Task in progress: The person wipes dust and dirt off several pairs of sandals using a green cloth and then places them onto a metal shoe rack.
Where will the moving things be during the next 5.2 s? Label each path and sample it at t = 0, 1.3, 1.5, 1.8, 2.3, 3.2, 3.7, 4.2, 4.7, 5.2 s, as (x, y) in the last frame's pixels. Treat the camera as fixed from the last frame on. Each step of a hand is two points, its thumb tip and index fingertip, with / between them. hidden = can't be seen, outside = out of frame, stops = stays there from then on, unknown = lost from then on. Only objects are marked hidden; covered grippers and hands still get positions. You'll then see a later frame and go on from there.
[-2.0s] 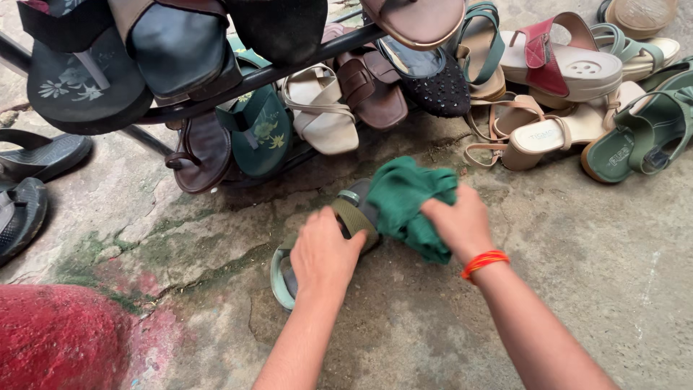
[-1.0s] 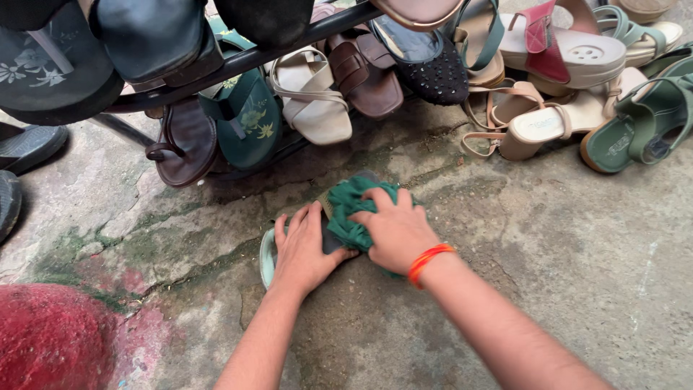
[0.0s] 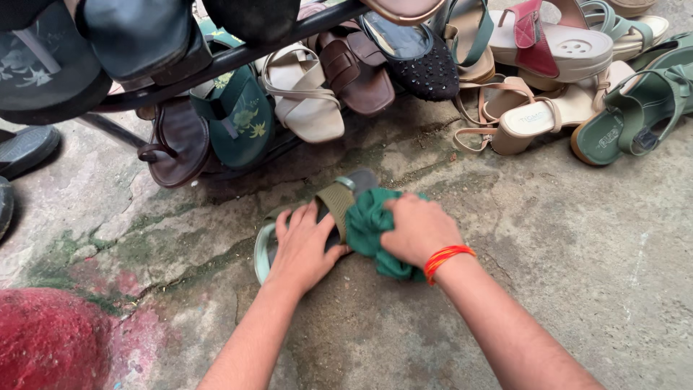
green cloth: (377, 225) (344, 210) (351, 228) (340, 205) (348, 220) (308, 222) (321, 251) (352, 227) (376, 206) (332, 226)
olive green strappy sandal: (326, 221) (329, 218) (332, 221) (326, 219) (331, 221) (314, 256) (308, 234) (317, 248) (328, 245) (350, 220)
left hand: (347, 249)/(341, 207) (330, 265)/(280, 193) (327, 262)/(286, 197) (331, 267)/(285, 202) (320, 228)/(289, 186) (281, 250)/(275, 241) (287, 261)/(282, 232) (282, 227)/(279, 198) (314, 209)/(296, 203) (304, 235)/(291, 198)
right hand: (390, 233)/(384, 205) (357, 241)/(341, 231) (359, 264)/(345, 254) (345, 217)/(330, 195) (363, 249)/(337, 226) (329, 245)/(315, 199) (314, 292)/(311, 282) (363, 223)/(355, 196) (392, 208)/(387, 171) (340, 262)/(348, 217)

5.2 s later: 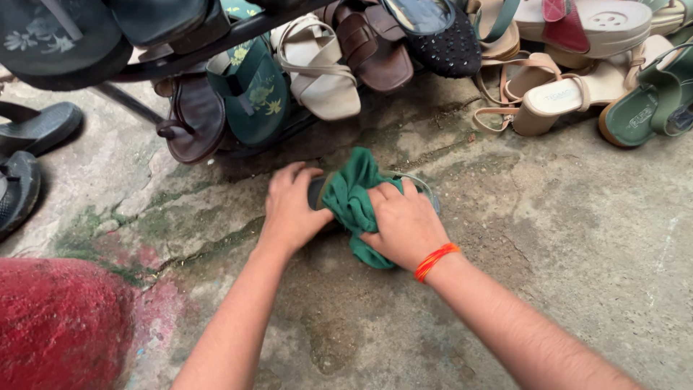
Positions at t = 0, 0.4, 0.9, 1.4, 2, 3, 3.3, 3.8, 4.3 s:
green cloth: (357, 202) (353, 223) (342, 213) (355, 218) (327, 191) (408, 198) (368, 186) (394, 198) (461, 161)
left hand: (329, 211)/(317, 176) (321, 197)/(328, 178) (324, 191)/(328, 174) (314, 183)/(330, 176) (301, 188)/(306, 183) (310, 175)/(320, 172) (346, 209)/(321, 171) (347, 216)/(320, 171) (348, 206)/(325, 188)
right hand: (364, 237)/(373, 194) (365, 266)/(363, 236) (343, 241)/(355, 211) (370, 242)/(362, 218) (329, 218)/(332, 182) (443, 209)/(429, 192) (391, 211)/(370, 162) (411, 208)/(410, 188) (463, 152)/(501, 139)

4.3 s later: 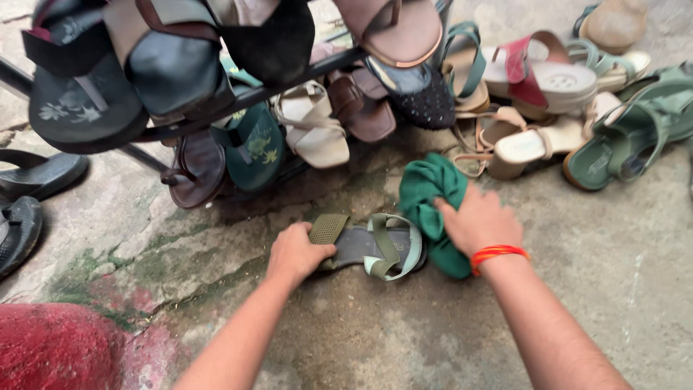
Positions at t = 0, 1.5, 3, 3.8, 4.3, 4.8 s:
green cloth: (435, 208) (466, 169) stops
olive green strappy sandal: (363, 246) outside outside outside outside outside
left hand: (331, 250)/(310, 231) outside unknown
right hand: (436, 201)/(470, 188) outside outside unknown

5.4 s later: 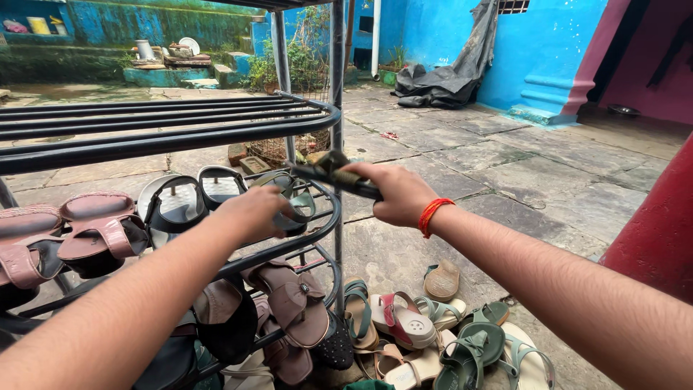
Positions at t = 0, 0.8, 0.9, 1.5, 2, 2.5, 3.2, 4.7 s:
olive green strappy sandal: (338, 177) (297, 192) (289, 191) (266, 187) (275, 190) (296, 192) (286, 188) (279, 184)
left hand: (281, 238)/(290, 215) (258, 224)/(270, 220) (260, 224)/(270, 219) (266, 240)/(276, 225) (265, 242)/(277, 218) (265, 233)/(269, 220) (271, 216)/(280, 208) (270, 238)/(288, 199)
right hand: (381, 200)/(343, 168) (338, 209)/(310, 196) (328, 206)/(308, 199) (289, 209)/(284, 201) (293, 218)/(277, 178) (319, 234)/(321, 176) (330, 169)/(344, 174) (298, 241)/(300, 179)

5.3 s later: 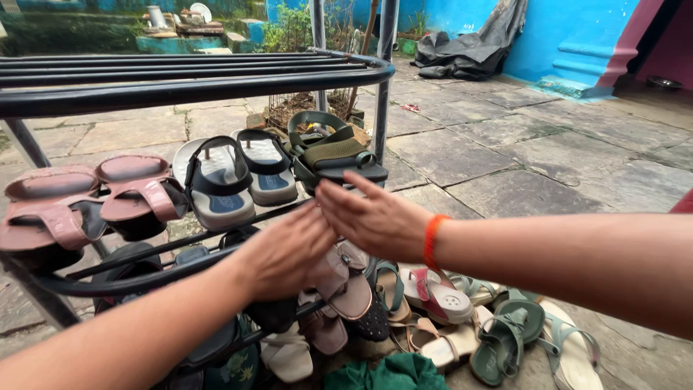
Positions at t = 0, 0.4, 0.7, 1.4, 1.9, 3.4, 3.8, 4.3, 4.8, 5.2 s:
beige slide sandal with red strap: hidden hidden hidden (632, 376) (632, 376) (632, 376) (632, 376) (632, 376) (632, 376) outside
left hand: (328, 263)/(339, 214) (379, 384)/(389, 309) (385, 345)/(406, 322) (398, 348)/(413, 305) (426, 359)/(435, 311) (390, 346)/(400, 302) (413, 371)/(435, 334) (411, 363)/(431, 328) (449, 376)/(466, 339) (449, 379)/(464, 339)
right hand: (351, 226)/(321, 198) (391, 309)/(372, 285) (416, 316)/(404, 295) (486, 353)/(480, 328) (534, 367)/(527, 337) (496, 354)/(495, 321) (572, 375)/(591, 347) (562, 377)/(578, 352) outside/(635, 385) outside

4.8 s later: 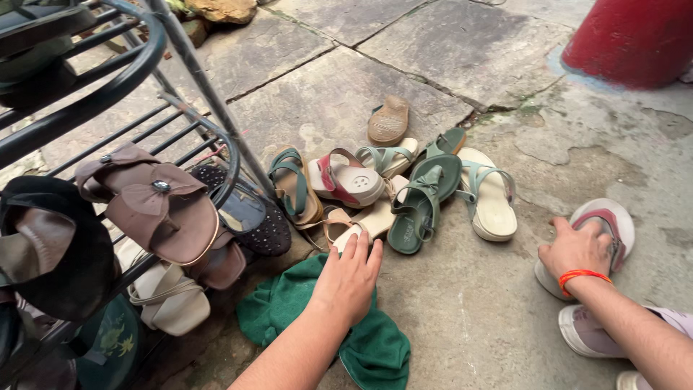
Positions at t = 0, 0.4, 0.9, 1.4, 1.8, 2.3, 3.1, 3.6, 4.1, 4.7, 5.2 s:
beige slide sandal with red strap: (593, 241) (597, 245) (537, 209) (390, 209) (358, 276) (358, 278) (362, 295) stops
beige slide sandal with red strap: (345, 179) (345, 179) (345, 179) (345, 179) (345, 179) (345, 179) (338, 165) (332, 168) (262, 229) (154, 371) outside
left hand: (361, 283)/(374, 239) (362, 286)/(372, 239) (350, 290)/(358, 244) (337, 265)/(363, 226) (332, 336)/(334, 268) (346, 275)/(321, 234) (301, 267)/(275, 239) (294, 292)/(261, 251) (257, 350)/(210, 242) outside/(156, 320) outside
right hand: (544, 247)/(553, 221) (536, 259)/(564, 232) (496, 228)/(541, 194) (415, 278)/(405, 213) (397, 362)/(362, 315) (371, 241)/(366, 228) (360, 183)/(351, 171) (339, 198)/(347, 182) (265, 262)/(290, 226) outside/(140, 373) outside

